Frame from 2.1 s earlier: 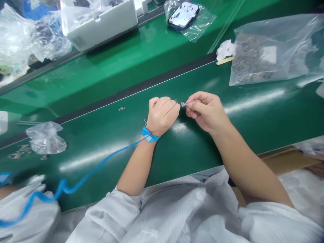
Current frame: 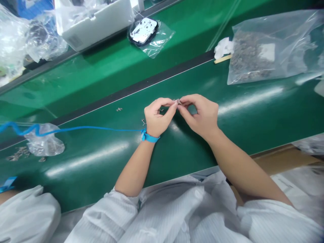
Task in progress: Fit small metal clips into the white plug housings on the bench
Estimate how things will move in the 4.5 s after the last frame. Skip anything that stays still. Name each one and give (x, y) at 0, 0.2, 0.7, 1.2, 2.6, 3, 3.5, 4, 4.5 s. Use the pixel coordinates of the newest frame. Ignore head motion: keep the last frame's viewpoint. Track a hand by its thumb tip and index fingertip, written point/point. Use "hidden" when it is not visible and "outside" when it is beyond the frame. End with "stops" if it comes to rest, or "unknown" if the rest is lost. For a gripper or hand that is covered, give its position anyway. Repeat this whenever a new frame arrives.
small tangled metal clips: hidden hidden hidden hidden (160, 103) (162, 97) (164, 97) stops
left hand: (177, 104)/(175, 104) (177, 103)/(175, 105) (177, 102)/(176, 104) (177, 103)/(181, 103) (155, 102)/(158, 105) (159, 99)/(160, 102) (161, 98)/(163, 101) stops
right hand: (177, 108)/(179, 103) (180, 105)/(182, 104) (181, 104)/(185, 105) (180, 103)/(185, 102) (159, 106)/(160, 103) (163, 101)/(164, 96) (165, 100)/(165, 100) (166, 101)/(167, 102) (169, 101)/(169, 103)

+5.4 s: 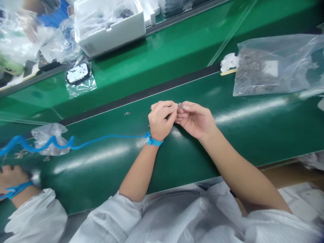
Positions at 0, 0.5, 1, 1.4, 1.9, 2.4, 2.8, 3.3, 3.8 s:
small tangled metal clips: (180, 106) (180, 110) (184, 112) (182, 114) (181, 114) (179, 118) (176, 120) (175, 108) (176, 105)
left hand: (177, 108)/(178, 111) (177, 109)/(179, 111) (179, 112)/(181, 117) (179, 112)/(180, 113) (180, 113)/(182, 113) (179, 114)/(182, 114) (179, 118)/(177, 117) (171, 107)/(173, 108) (175, 106)/(176, 105)
right hand: (184, 108)/(185, 110) (183, 113)/(184, 113) (188, 116)/(187, 117) (185, 115)/(183, 116) (183, 116)/(183, 117) (180, 119)/(181, 119) (177, 122)/(178, 121) (178, 111)/(182, 111) (174, 109)/(177, 107)

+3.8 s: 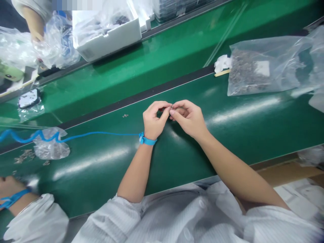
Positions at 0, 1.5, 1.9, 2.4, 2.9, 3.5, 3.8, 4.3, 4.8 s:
white plug housing: (317, 102) (317, 102) (317, 102) (317, 102) (322, 90) (228, 127) (201, 150) (194, 154) (199, 152)
left hand: (171, 107)/(172, 106) (166, 112)/(169, 111) (158, 105)/(163, 104) (143, 137)/(143, 130) (146, 137)/(146, 134) (190, 155)/(189, 149) (195, 160)/(199, 150) (185, 159)/(187, 159) (186, 160)/(186, 160)
right hand: (170, 110)/(173, 108) (185, 97)/(186, 115) (188, 102)/(185, 101) (209, 105)/(202, 105) outside (244, 139)/(240, 137) (210, 160)/(204, 161) (192, 162)/(193, 163) (193, 159)/(194, 159)

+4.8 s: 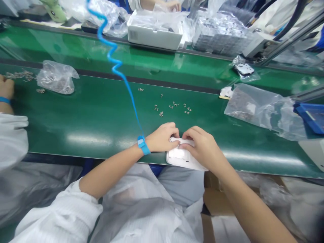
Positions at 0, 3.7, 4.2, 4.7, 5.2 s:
white plug housing: (184, 154) hidden (180, 156) (181, 157) (176, 146)
handful of small metal clips: hidden (44, 64) (99, 75) (119, 92) (118, 89)
left hand: (177, 142)/(177, 142) (41, 63)/(35, 61) (95, 74)/(92, 72) (116, 94)/(116, 93) (136, 112)/(137, 116)

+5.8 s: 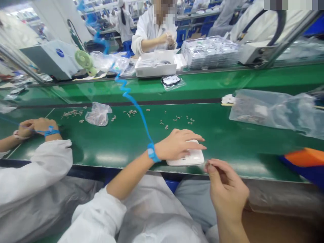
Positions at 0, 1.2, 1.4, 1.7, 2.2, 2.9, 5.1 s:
white plug housing: (185, 153) (178, 159) (178, 159) (172, 158) (175, 158) (179, 160) hidden
left hand: (191, 151)/(203, 151) (179, 152)/(182, 147) (181, 152)/(182, 148) (182, 151)/(182, 145) (181, 150)/(181, 146) (179, 152)/(181, 147) unknown
right hand: (209, 166)/(208, 163) (195, 157)/(189, 154) (190, 154)/(183, 152) (185, 152)/(181, 152) (186, 153)/(183, 155) (188, 156)/(183, 156) (317, 141)/outside

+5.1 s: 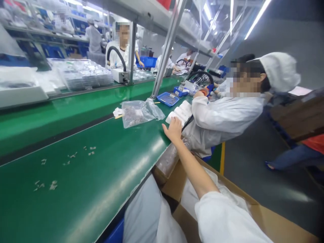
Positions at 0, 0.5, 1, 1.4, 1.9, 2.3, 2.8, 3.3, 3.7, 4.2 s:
white plug housing: (174, 119) (143, 148) (67, 229) (68, 233) (70, 230) outside outside outside outside outside
small metal clip: (44, 161) (44, 161) (44, 161) (44, 161) (41, 162) (46, 195) (54, 236) hidden hidden hidden
right hand: (163, 125)/(170, 119) (130, 163)/(131, 153) (68, 190)/(62, 191) (64, 179)/(60, 183) (48, 166)/(48, 170) (57, 188)/(52, 194) (67, 227)/(75, 226) (75, 219)/(68, 227) (72, 229)/(74, 232) (73, 229)/(73, 241)

